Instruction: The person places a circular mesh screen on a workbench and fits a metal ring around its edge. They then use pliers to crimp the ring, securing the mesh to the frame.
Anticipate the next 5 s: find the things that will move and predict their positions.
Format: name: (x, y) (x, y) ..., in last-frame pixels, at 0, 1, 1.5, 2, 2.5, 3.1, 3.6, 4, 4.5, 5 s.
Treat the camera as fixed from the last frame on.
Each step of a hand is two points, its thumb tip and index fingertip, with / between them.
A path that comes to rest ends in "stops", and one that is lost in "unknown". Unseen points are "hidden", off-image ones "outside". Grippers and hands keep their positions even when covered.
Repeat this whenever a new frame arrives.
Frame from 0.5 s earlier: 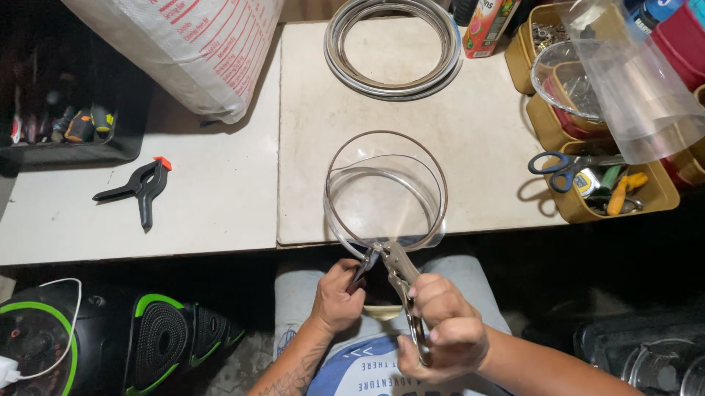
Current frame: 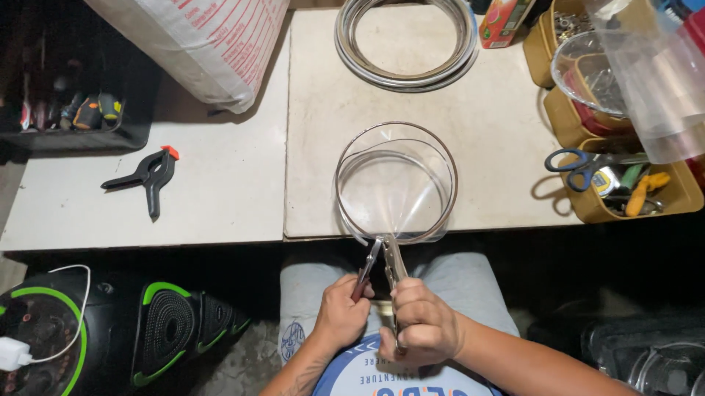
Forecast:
metal ring frame with clear sheet: (395, 184) (391, 184) (382, 181) (377, 179) (370, 182) (379, 159) (386, 160) (392, 153) stops
silver locking pliers: (397, 284) (420, 307) (487, 225) (487, 168) (467, 203) stops
left hand: (362, 299)/(371, 297) (366, 293)/(356, 311) (364, 289)/(357, 304) (361, 286)/(355, 301) (357, 294)/(358, 302) (352, 293)/(362, 292) (354, 297)/(368, 283) (350, 296)/(366, 276) (349, 299)/(365, 287) (350, 303)/(356, 304)
right hand: (382, 335)/(404, 338) (444, 366)/(439, 349) (446, 221)/(457, 222) (439, 185)/(454, 181) (407, 176)/(424, 184) (452, 140)/(438, 131) (466, 124)/(453, 123) (474, 118)/(462, 117) (481, 121)/(470, 115) (484, 127)/(474, 121)

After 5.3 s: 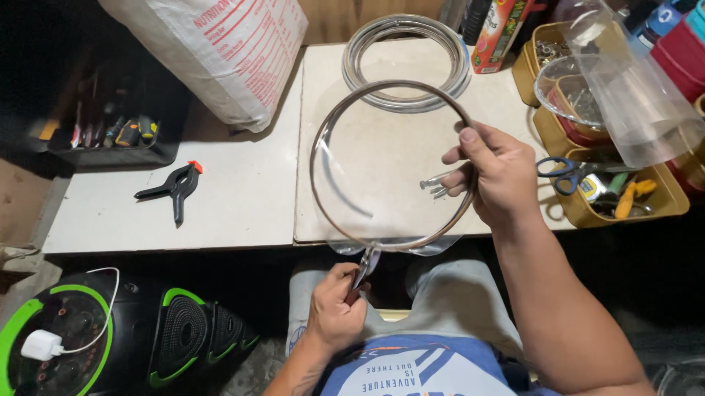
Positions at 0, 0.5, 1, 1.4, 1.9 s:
metal ring frame with clear sheet: (392, 166) (384, 184) (380, 188) stops
left hand: (355, 294)/(365, 288) (353, 283)/(368, 270) (349, 292)/(361, 284) (355, 284)/(370, 274) (359, 273)/(366, 279)
right hand: (465, 132)/(456, 132) (445, 139)/(434, 143) (438, 144)/(429, 149) (444, 142)/(432, 145) (445, 143)/(434, 148)

